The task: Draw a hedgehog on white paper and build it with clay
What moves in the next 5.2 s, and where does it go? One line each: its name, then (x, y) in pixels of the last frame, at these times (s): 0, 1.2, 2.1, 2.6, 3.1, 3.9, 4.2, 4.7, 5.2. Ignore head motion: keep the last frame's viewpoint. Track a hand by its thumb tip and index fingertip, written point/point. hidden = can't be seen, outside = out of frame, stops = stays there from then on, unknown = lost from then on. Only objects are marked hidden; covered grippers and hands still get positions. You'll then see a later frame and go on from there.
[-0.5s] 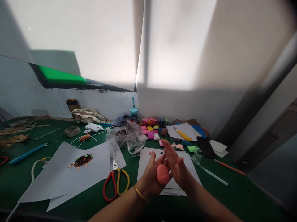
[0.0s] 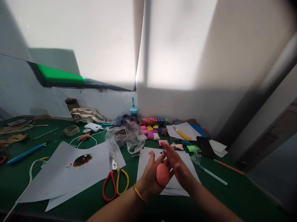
coral pink clay lump: (162, 175) (167, 156) (166, 162) (169, 155) (170, 157) (169, 161) (167, 158) (168, 161) (167, 161)
left hand: (154, 150)/(170, 151) (166, 157)/(166, 155) (169, 158)/(169, 154) (170, 158)/(167, 156) (167, 153)/(167, 155) (169, 157)/(167, 159) (173, 164)/(169, 157) (171, 164)/(169, 159) (170, 165)/(168, 161)
right hand: (173, 170)/(161, 147) (168, 161)/(165, 153) (167, 162)/(165, 161) (170, 154)/(166, 154) (171, 155)/(168, 155) (167, 160)/(168, 158) (171, 156)/(170, 157) (171, 162)/(169, 162) (170, 160)/(169, 161)

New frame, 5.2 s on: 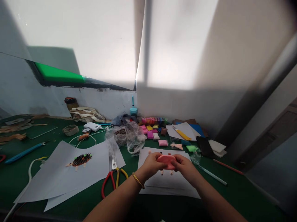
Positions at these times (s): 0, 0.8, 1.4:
left hand: (169, 165)/(167, 161) (158, 147)/(174, 152) (163, 152)/(173, 152)
right hand: (170, 160)/(169, 160) (159, 166)/(157, 150) (166, 167)/(160, 148)

